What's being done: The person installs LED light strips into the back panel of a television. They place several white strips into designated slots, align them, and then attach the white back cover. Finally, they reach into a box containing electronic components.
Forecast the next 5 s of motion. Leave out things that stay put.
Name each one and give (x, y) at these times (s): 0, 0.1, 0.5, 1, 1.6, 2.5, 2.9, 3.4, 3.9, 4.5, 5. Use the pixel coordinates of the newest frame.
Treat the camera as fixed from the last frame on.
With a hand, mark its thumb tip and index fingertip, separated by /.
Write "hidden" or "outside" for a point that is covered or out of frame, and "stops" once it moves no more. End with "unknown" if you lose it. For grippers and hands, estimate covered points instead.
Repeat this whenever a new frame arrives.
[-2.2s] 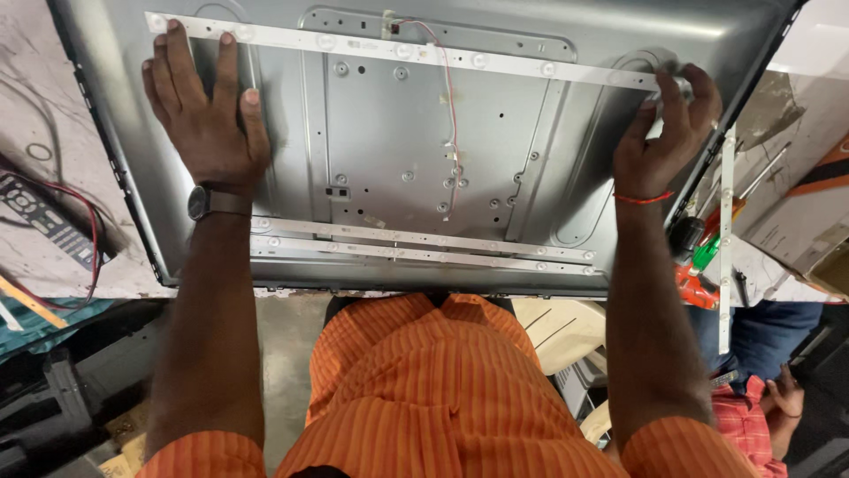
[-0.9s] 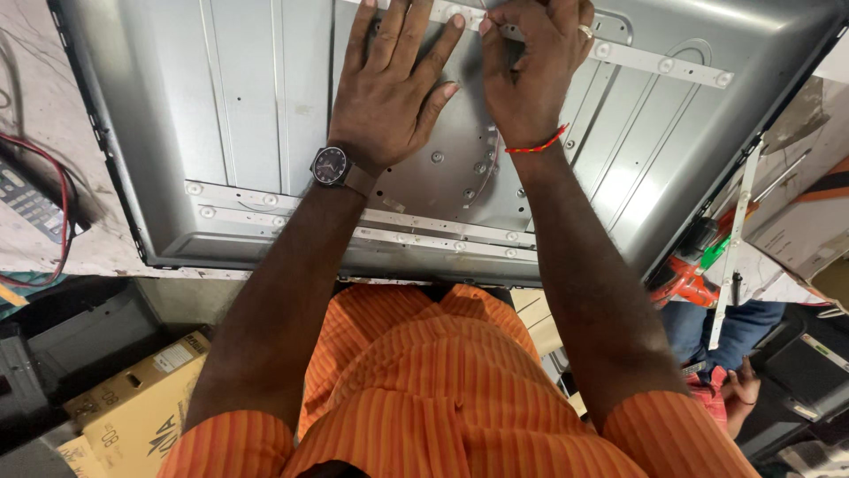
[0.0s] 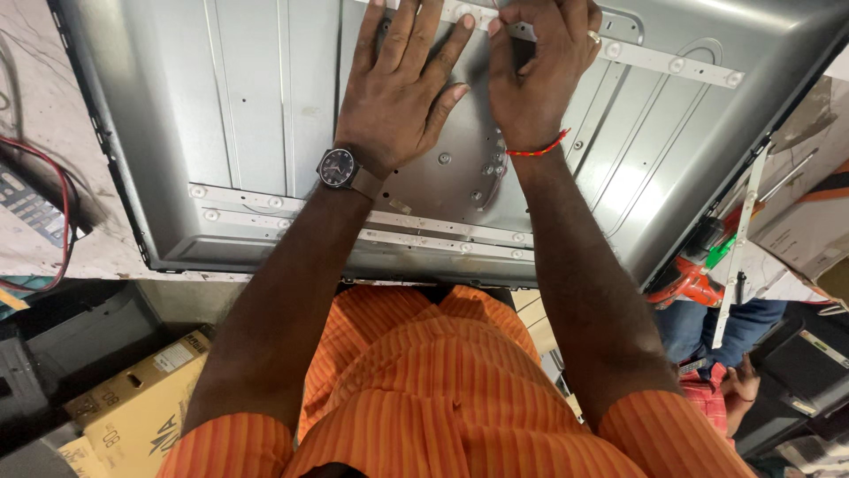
white LED strip with yellowed lenses: (740, 242) (740, 242) (740, 242) (740, 242) (740, 242) (744, 226) (746, 208) (808, 235) (517, 163) (523, 117) (490, 101)
thin red and white wire: (497, 16) (498, 15) (496, 13) (487, 10) (515, 89) stops
left hand: (468, 85)/(469, 20) (469, 85)/(469, 18) (468, 83)/(467, 20) (458, 77)/(469, 16) (458, 75)/(476, 16) (441, 65)/(451, 15) (456, 66)/(456, 6) (458, 67)/(463, 5) (462, 70)/(461, 7) (463, 76)/(465, 10) (462, 89)/(462, 9)
right hand: (498, 23)/(503, 23) (499, 22)/(504, 23) (495, 25)/(499, 24) (484, 39)/(479, 29) (485, 51)/(500, 28) (764, 170)/(799, 160) (753, 235)/(759, 234) (786, 289)/(790, 284) (528, 174)/(545, 147) (533, 130)/(549, 98) (531, 131)/(547, 62)

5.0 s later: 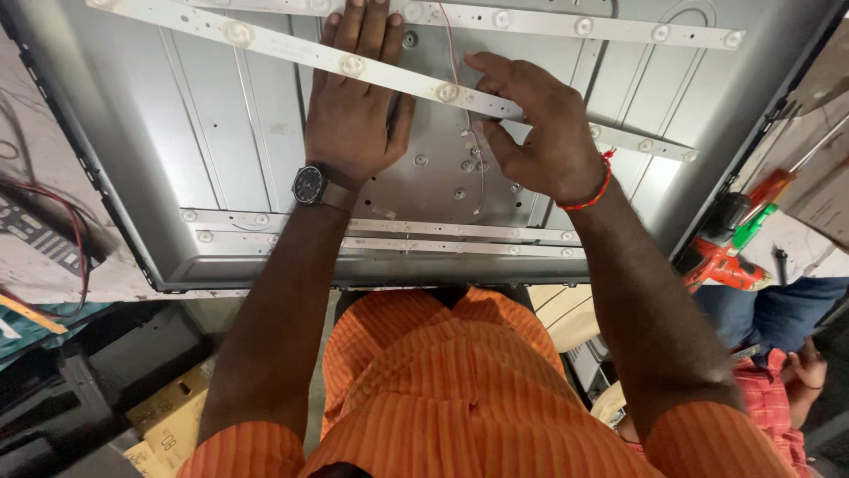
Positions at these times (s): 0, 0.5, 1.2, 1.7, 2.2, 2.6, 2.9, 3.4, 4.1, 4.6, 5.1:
white LED strip with yellowed lenses: (454, 94) (435, 101) (437, 101) (441, 97) (439, 98) (441, 97) (449, 100) (773, 113) (815, 129) (802, 190) (802, 190)
white LED strip: (395, 227) (395, 227) (395, 227) (395, 227) (395, 227) (395, 227) (395, 227) (395, 227) (395, 227) (419, 214) (409, 210)
thin red and white wire: (456, 80) (456, 80) (456, 80) (456, 80) (456, 80) (456, 80) (456, 80) (456, 80) (456, 80) (456, 80) (480, 93)
left hand: (412, 90)/(393, 14) (410, 81)/(393, 12) (409, 83)/(392, 13) (408, 90)/(393, 15) (407, 93)/(392, 15) (406, 87)/(389, 14) (409, 84)/(392, 14) (411, 65)/(398, 4) (390, 93)/(383, 42) (405, 231)/(399, 212) (391, 228)/(400, 203)
right hand: (479, 122)/(471, 54) (469, 121)/(458, 55) (473, 120)/(467, 42) (474, 116)/(474, 45) (472, 117)/(471, 42) (476, 117)/(473, 62) (482, 119)/(483, 45) (764, 222)/(786, 210) (775, 184)/(785, 175) (509, 229)/(512, 213) (483, 153)/(498, 139)

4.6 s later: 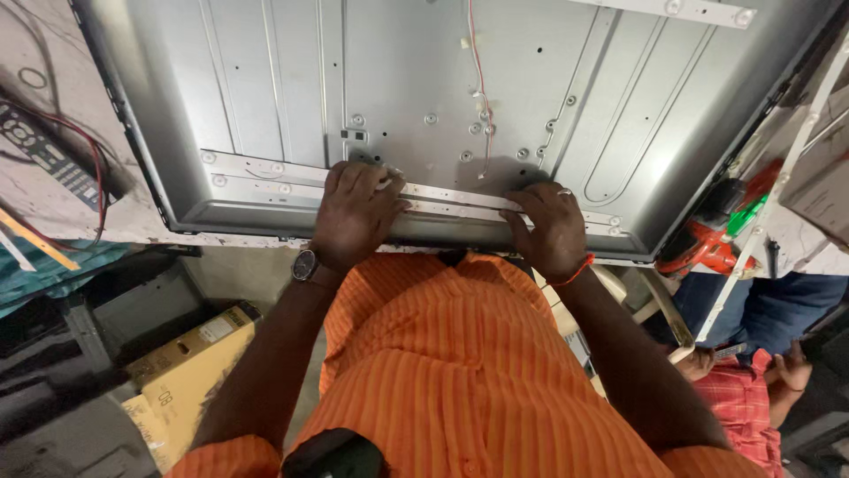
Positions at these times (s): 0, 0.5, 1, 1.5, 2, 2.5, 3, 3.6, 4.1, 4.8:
white LED strip: (418, 191) (409, 187) (395, 171) (398, 166) (415, 107) (434, 96) (438, 96) (442, 94) (429, 86) (420, 85)
thin red and white wire: (478, 66) (486, 70) (487, 63) (496, 65) (506, 48) (469, 61) stops
left hand: (404, 203)/(399, 183) (390, 199)/(400, 175) (395, 182)/(383, 159) (394, 177)/(385, 156) (408, 120)/(405, 102) (425, 109)/(419, 90) (423, 105)/(427, 88) (413, 99)/(418, 87) (319, 105)/(307, 64) (325, 129)/(322, 89)
right hand: (504, 210)/(508, 193) (485, 131)/(500, 118) (498, 108)/(503, 104) (513, 105)/(523, 102) (526, 94)/(530, 81) (514, 146)/(520, 119) (551, 116)/(553, 99) (552, 115)/(550, 99) (660, 138)/(672, 122) (680, 124)/(683, 110)

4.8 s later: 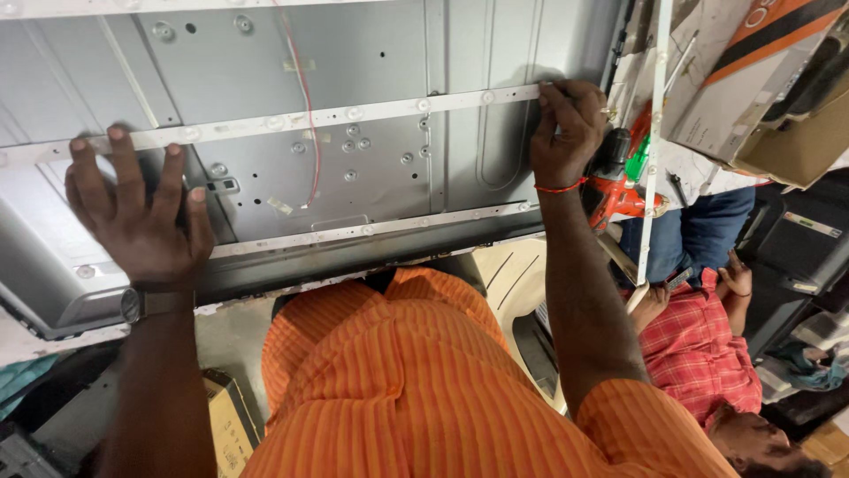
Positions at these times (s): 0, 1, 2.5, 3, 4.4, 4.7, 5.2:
white LED strip: (276, 123) (332, 115) (334, 124) (337, 125) (340, 111) stops
white LED strip: (318, 236) (318, 236) (318, 236) (318, 236) (318, 236) (349, 235) (353, 222)
thin red and white wire: (304, 86) (304, 86) (315, 105) (315, 102) (354, 141) stops
left hand: (191, 193)/(175, 152) (168, 208)/(133, 165) (317, 173)/(299, 128) (315, 172)/(301, 128) (311, 238)/(292, 203) (310, 251)/(304, 235) (292, 236)/(300, 231)
right hand: (547, 98)/(544, 85) (511, 126)/(502, 110) (332, 144)/(325, 133) (323, 141)/(320, 134) (410, 239)/(406, 218) (436, 225)/(437, 215) (438, 206)/(437, 199)

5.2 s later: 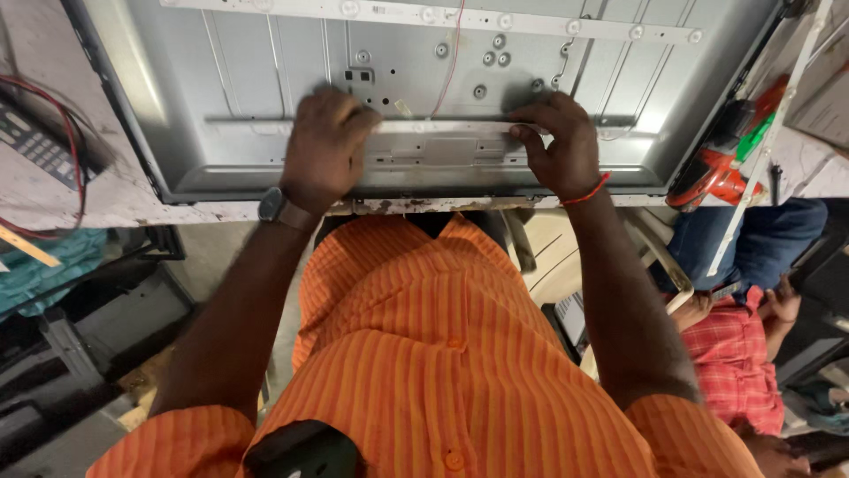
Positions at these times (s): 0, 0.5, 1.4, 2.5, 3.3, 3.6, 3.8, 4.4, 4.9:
white LED strip: (427, 126) (440, 112) (425, 109) stops
thin red and white wire: (455, 46) (455, 46) (446, 85) (459, 38) stops
left hand: (362, 129)/(371, 125) (368, 121)/(380, 107) (361, 123)/(372, 102) (357, 123)/(369, 108) (362, 115)/(352, 96) (266, 126)/(229, 86) (234, 130)/(216, 103) (229, 129)/(213, 109) (222, 116)/(215, 104)
right hand: (517, 129)/(519, 119) (519, 118)/(516, 99) (468, 73)/(462, 79) (499, 122)/(502, 109) (510, 118)/(506, 109) (513, 118)/(511, 110) (516, 120)/(511, 115) stops

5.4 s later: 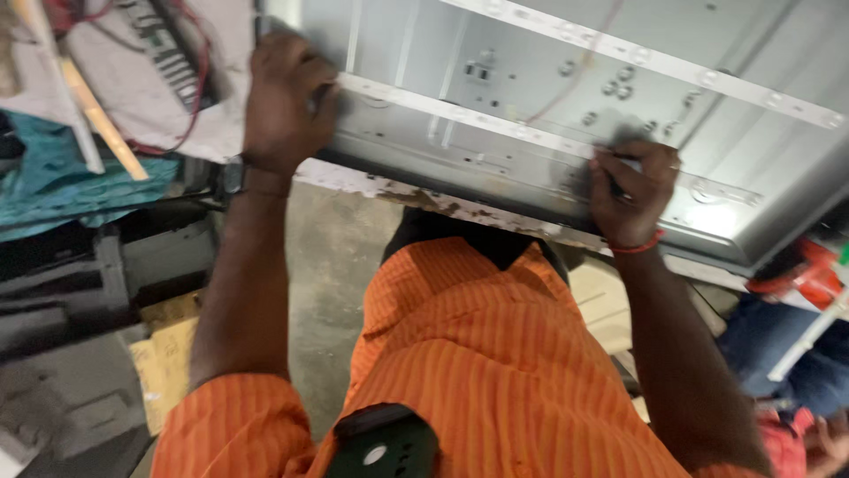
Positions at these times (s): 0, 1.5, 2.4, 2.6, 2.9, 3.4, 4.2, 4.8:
white LED strip: (520, 131) (512, 117) (495, 128) stops
thin red and white wire: (584, 60) (584, 60) (547, 64) (549, 67) (544, 76) (543, 74) (539, 73) (549, 66)
left hand: (332, 90)/(328, 84) (492, 171)/(493, 129) (482, 177)/(478, 125) (483, 177)/(478, 127) (483, 177)/(478, 125) (483, 176)/(478, 124) (486, 179)/(478, 124) (469, 197)/(478, 126)
right hand: (596, 163)/(598, 158) (680, 181)/(697, 169) (511, 122)/(505, 121) (520, 124)/(515, 124) (532, 137)/(527, 138) (530, 137)/(522, 136) stops

